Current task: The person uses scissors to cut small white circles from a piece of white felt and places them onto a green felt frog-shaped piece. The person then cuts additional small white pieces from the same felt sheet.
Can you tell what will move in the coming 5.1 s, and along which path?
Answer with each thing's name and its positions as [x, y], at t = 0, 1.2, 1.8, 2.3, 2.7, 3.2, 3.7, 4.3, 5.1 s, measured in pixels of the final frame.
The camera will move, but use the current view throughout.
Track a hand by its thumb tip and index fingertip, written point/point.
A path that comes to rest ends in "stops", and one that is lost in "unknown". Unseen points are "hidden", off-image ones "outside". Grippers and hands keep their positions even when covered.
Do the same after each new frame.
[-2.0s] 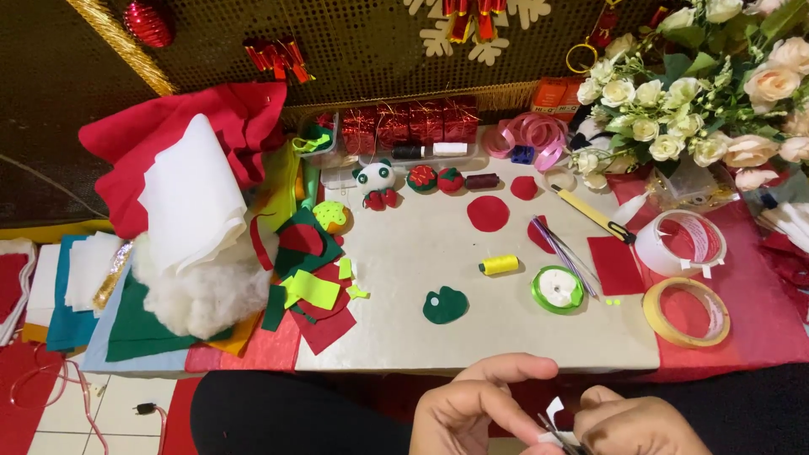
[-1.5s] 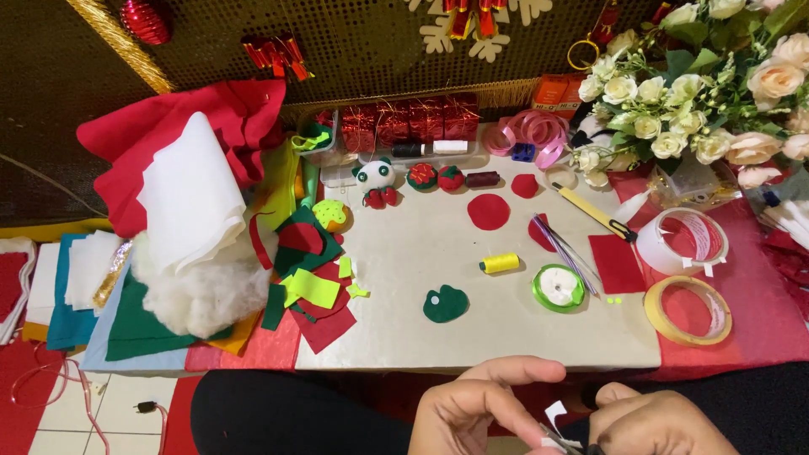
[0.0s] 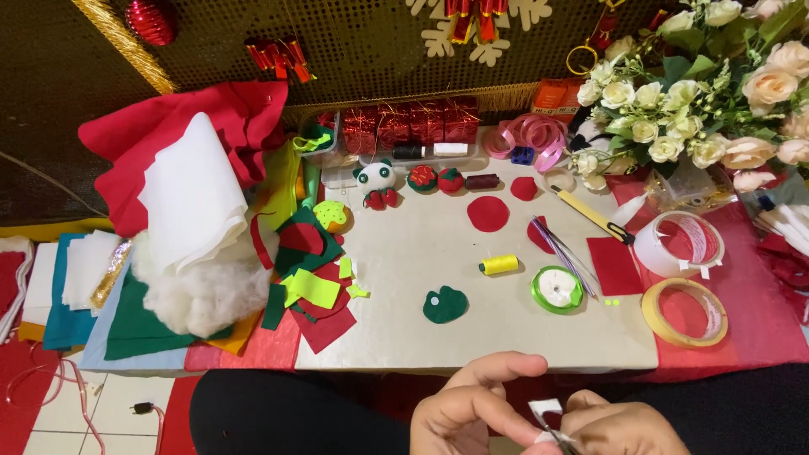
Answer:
small white felt scrap: [545, 409] [554, 414] [560, 395] [557, 412] [546, 404] [545, 406] [540, 407] [541, 414] [554, 398]
small white felt circle: hidden [549, 446] [550, 429] [541, 429] [540, 436] [541, 439] [538, 442] [542, 445] [544, 431]
left hand: [556, 447]/[536, 434] [548, 453]/[538, 441] outside/[540, 416] [556, 437]/[532, 424] [557, 442]/[529, 434] [559, 441]/[528, 437] [553, 445]/[528, 440] [549, 454]/[529, 443] [556, 442]/[533, 424]
right hand: outside outside outside [556, 444]/outside outside outside outside outside outside

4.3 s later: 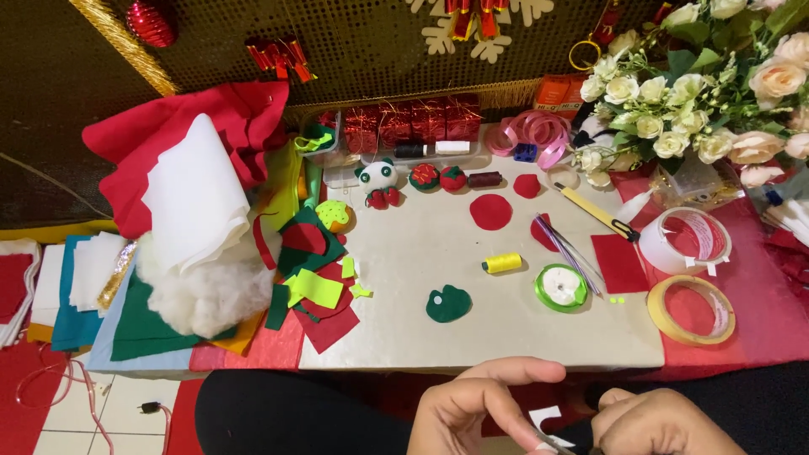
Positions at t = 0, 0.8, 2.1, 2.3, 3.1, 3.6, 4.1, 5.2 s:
small white felt scrap: [544, 416] [557, 399] [547, 420] [547, 417] [553, 416] [561, 419] [558, 427] hidden
left hand: outside/[532, 444] [559, 444]/[535, 425] [531, 448]/[533, 440] [531, 451]/[532, 441] outside/[533, 443] outside/[531, 446] [534, 450]/[530, 449] outside/[540, 450]
right hand: outside outside [595, 447]/outside outside outside outside outside outside

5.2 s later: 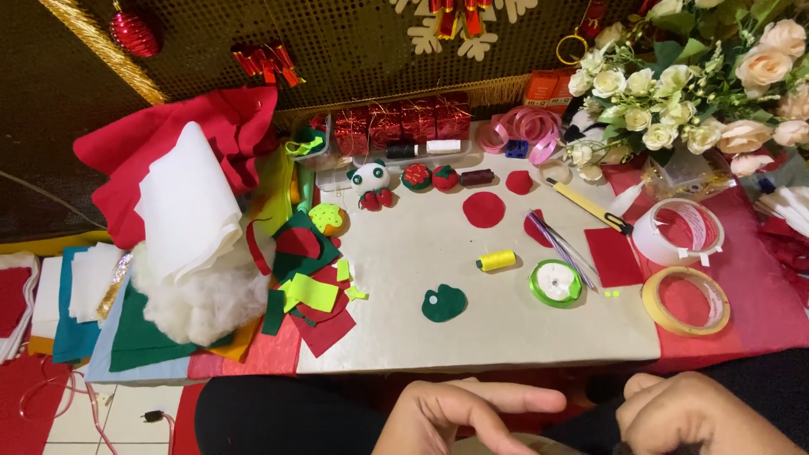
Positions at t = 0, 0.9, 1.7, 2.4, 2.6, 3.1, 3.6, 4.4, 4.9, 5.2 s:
black-handled scissors: hidden [626, 422] [465, 293] [450, 300] [468, 287] [479, 344] [463, 338] [474, 343] stops
small white felt circle: hidden [545, 437] hidden hidden [446, 297] [446, 297] [444, 296] [450, 303] stops
left hand: outside/[528, 449] [544, 449]/[535, 428] [460, 351]/[437, 318] [459, 338]/[434, 316] [459, 346]/[436, 318] [432, 321]/[419, 301] [431, 315]/[428, 299] [434, 319]/[428, 303] [433, 325]/[426, 302] [436, 313]/[428, 300]
right hand: outside [554, 447]/[557, 445] [456, 302]/[466, 311] [460, 305]/[462, 297] [471, 296]/[476, 287] [471, 340]/[464, 313] [464, 336]/[443, 291] [463, 336]/[451, 297] [461, 334]/[451, 295] [458, 347]/[450, 295]

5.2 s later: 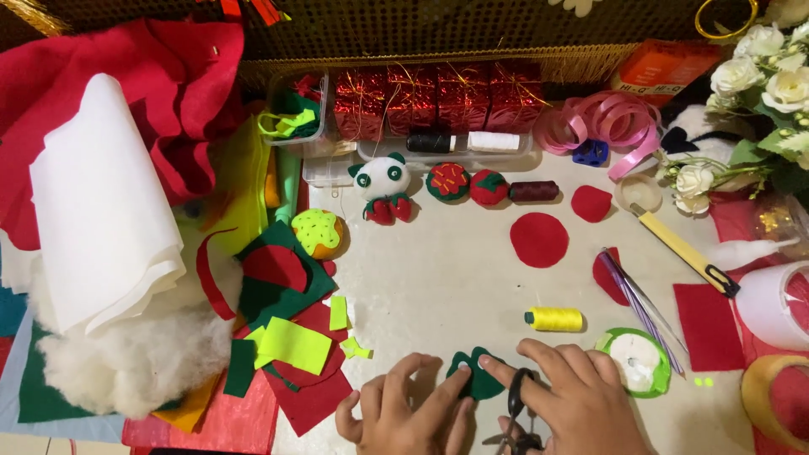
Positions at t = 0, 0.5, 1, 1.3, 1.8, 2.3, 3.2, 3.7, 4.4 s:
black-handled scissors: [513, 430] [522, 437] [519, 412] [524, 416] [595, 432] [574, 429] [579, 418] [567, 401] [568, 415]
left hand: [470, 392]/[460, 370] [467, 390]/[456, 369] [459, 404]/[441, 359] [470, 400]/[453, 366] [453, 389]/[436, 365] [392, 380]/[413, 344] [392, 391]/[423, 404] [422, 394]/[439, 407] [455, 393]/[465, 359]
right hand: [493, 431]/[485, 354] [494, 426]/[485, 353] [526, 433]/[506, 360] [502, 412]/[508, 359] [584, 442]/[572, 429] [593, 449]/[615, 445] [546, 442]/[586, 436] [542, 433]/[587, 434] [490, 441]/[485, 359]

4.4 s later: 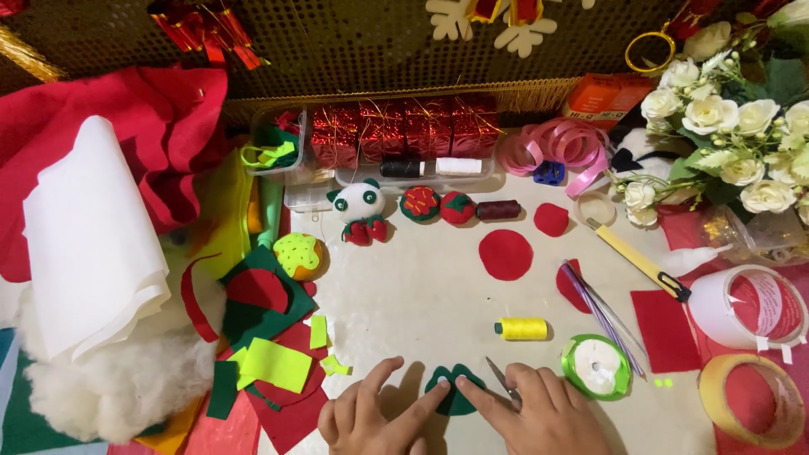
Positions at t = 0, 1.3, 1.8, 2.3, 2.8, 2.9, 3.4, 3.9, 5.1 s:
tiny neon yellow felt dot: [669, 382] [669, 382] [669, 382] [669, 385] hidden hidden hidden hidden [477, 395]
left hand: [430, 406]/[440, 372] [396, 415]/[419, 374] [353, 381]/[349, 365] [366, 377]/[364, 361] [367, 378]/[367, 360] [369, 381]/[368, 362] [428, 440]/[440, 418] [432, 432]/[442, 418] [430, 424]/[443, 406]
right hand: [468, 453]/[460, 373] [527, 418]/[477, 361] [733, 356]/[728, 346] [680, 383]/[679, 385] [680, 390]/[680, 399] [678, 391]/[682, 399] [498, 419]/[502, 418] [487, 398]/[490, 398] [525, 429]/[480, 392]

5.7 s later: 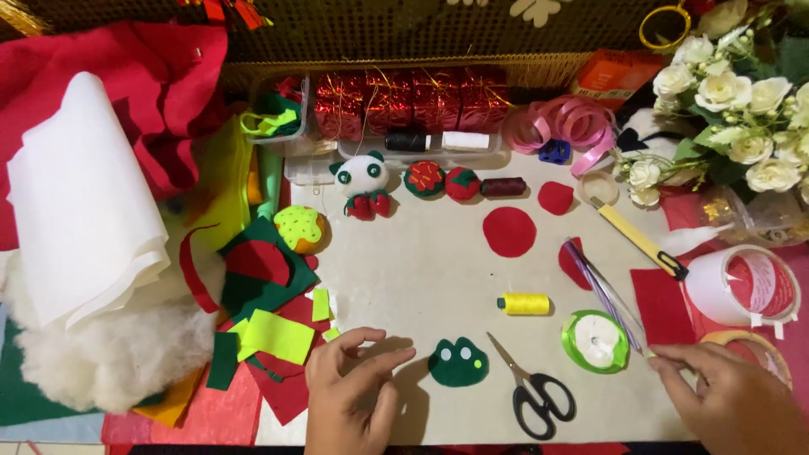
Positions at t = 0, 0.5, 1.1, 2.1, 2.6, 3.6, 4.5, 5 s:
tiny neon yellow felt dot: [650, 355] [650, 355] hidden [437, 368] [437, 368] hidden hidden [438, 368]
left hand: [390, 377]/[412, 353] [390, 371]/[410, 349] [443, 381]/[428, 364] [429, 383]/[421, 376] [438, 384]/[427, 372] [442, 385]/[438, 375] [436, 387]/[437, 371] [432, 385]/[431, 373]
right hand: [659, 368]/[660, 351] [662, 368]/[663, 360] [445, 364]/[448, 369] [494, 356]/[487, 350] [500, 384]/[481, 367] [503, 389]/[483, 365] [507, 395]/[486, 361] [505, 397]/[485, 367]

